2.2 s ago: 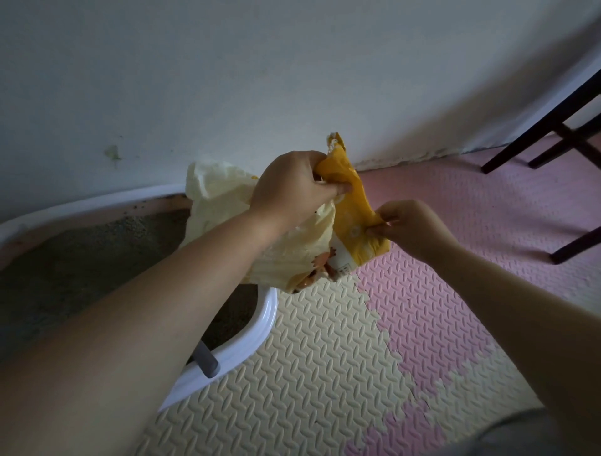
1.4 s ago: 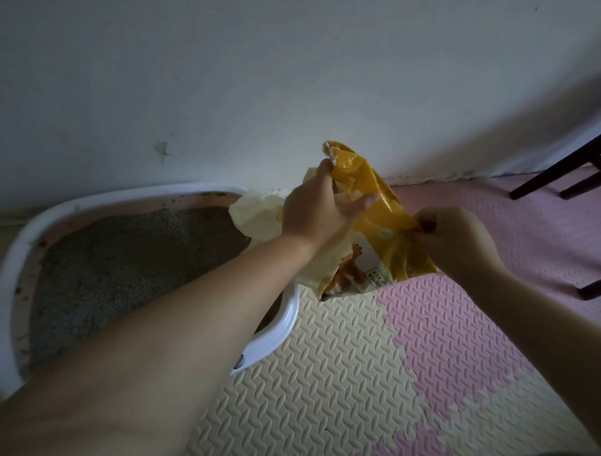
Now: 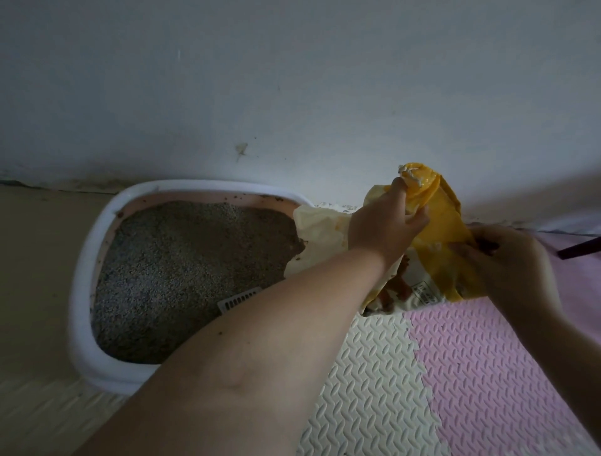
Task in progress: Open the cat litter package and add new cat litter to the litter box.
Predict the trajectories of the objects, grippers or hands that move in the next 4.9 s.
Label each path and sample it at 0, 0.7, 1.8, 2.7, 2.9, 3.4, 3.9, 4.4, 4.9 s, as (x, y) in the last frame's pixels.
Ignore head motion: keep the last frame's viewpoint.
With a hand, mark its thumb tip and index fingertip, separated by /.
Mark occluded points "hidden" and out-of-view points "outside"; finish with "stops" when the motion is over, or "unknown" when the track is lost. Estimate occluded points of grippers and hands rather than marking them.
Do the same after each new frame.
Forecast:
yellow and cream cat litter bag: (409, 252) (408, 253) (389, 243) (391, 291) (395, 296) (386, 286) stops
left hand: (426, 199)/(408, 188) (425, 196)/(410, 182) (449, 222)/(457, 205) (432, 273)/(428, 248) (432, 274)/(429, 250) (391, 257)/(383, 233) (355, 222)/(353, 217) (325, 222)/(321, 193) (306, 245)/(302, 258)
right hand: (457, 246)/(453, 236) (454, 243)/(452, 231) (451, 266)/(448, 264) (463, 278)/(460, 240) (440, 268)/(436, 251) (457, 267)/(451, 267) (386, 239)/(389, 223) (389, 240)/(388, 243) (400, 246)/(400, 248)

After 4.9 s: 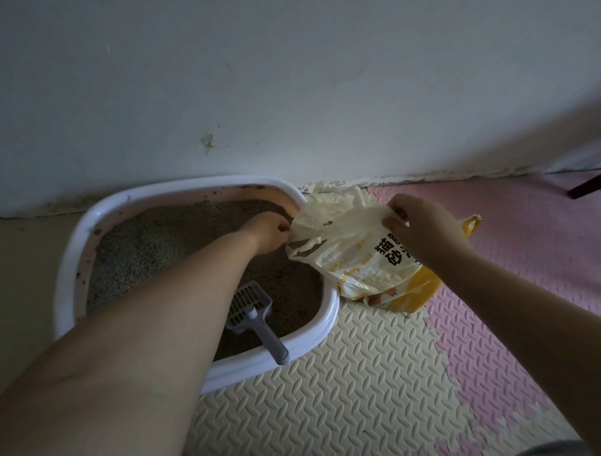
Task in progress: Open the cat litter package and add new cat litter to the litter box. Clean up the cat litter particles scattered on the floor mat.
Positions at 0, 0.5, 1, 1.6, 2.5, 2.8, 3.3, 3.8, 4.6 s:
yellow and cream cat litter bag: (376, 259) (378, 248) (418, 236) (508, 263) (502, 264) (488, 241) (438, 174) (431, 172) (408, 213)
left hand: (291, 231)/(288, 245) (317, 202)/(313, 214) (379, 165)/(371, 178) (590, 174)/(563, 189) (585, 221)/(561, 213) (550, 172)/(530, 188) (480, 131)/(463, 153) (485, 160)/(468, 121) unknown
right hand: (387, 216)/(388, 218) (423, 211)/(427, 215) (523, 207)/(517, 203) outside outside outside (571, 143)/(564, 143) (534, 142)/(554, 125) unknown

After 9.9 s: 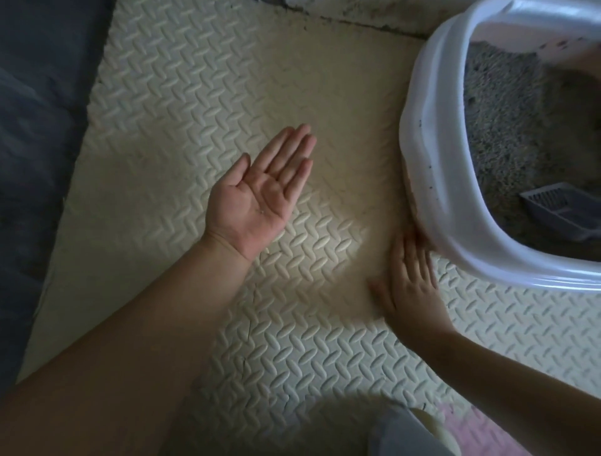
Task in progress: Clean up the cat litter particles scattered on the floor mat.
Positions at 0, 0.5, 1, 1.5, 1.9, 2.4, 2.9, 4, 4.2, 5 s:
small bunch of cat litter granules: hidden hidden hidden hidden hidden hidden hidden (398, 265) (398, 265) (344, 245)
left hand: (254, 159)/(304, 146) (251, 174)/(298, 161) (251, 182)/(299, 171) (242, 195)/(288, 187) (240, 196)/(286, 188) (253, 203)/(299, 199) (262, 203)/(306, 201) (281, 214)/(327, 214) (285, 216)/(330, 216) (292, 209)/(337, 208)
right hand: (373, 275)/(400, 234) (347, 246)/(374, 209) (358, 291)/(360, 251) (373, 246)/(397, 210) (389, 245)/(397, 213) (395, 270)/(403, 234) (383, 282)/(391, 242) (416, 292)/(416, 261) (408, 281)/(414, 257) (344, 246)/(346, 243)

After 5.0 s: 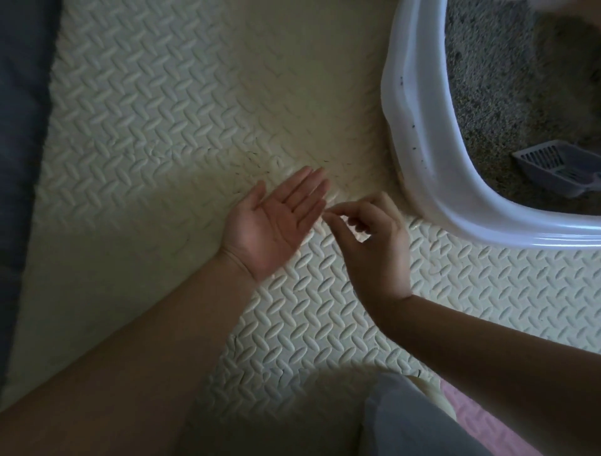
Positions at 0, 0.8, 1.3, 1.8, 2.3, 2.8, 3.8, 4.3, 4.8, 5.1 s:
small bunch of cat litter granules: (325, 213) (264, 196) (257, 193) (259, 197) (255, 193) (161, 210) (188, 226) (191, 230) stops
left hand: (272, 183)/(319, 179) (246, 144)/(301, 131) (235, 151)/(289, 138) (239, 147)/(289, 135) (227, 142)/(276, 122) (133, 163)/(175, 141) (162, 178)/(206, 159) (169, 180)/(213, 162) (165, 184)/(213, 166) (165, 184)/(212, 167)
right hand: (326, 214)/(327, 211) (277, 215)/(263, 192) (281, 214)/(265, 186) (264, 232)/(258, 205) (288, 226)/(271, 199) (263, 246)/(284, 187) (279, 258)/(263, 221) (268, 229)/(267, 224) (255, 220)/(257, 218) (250, 229)/(252, 225)

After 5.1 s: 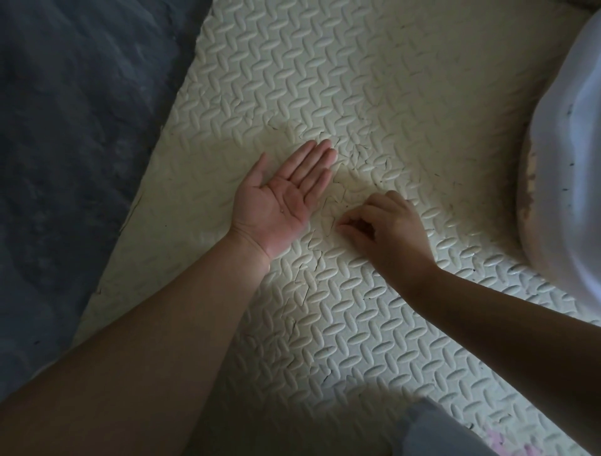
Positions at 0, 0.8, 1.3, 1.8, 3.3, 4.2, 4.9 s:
small bunch of cat litter granules: (285, 208) (331, 191) (342, 192) (307, 196) (317, 183) outside hidden
left hand: (275, 156)/(324, 151) (319, 132)/(378, 125) (325, 128)/(381, 120) (291, 139)/(342, 133) (298, 129)/(352, 122) unknown
right hand: (340, 223)/(342, 219) (336, 190)/(341, 195) (362, 213)/(353, 199) (380, 209)/(383, 188) (352, 163)/(356, 164) unknown

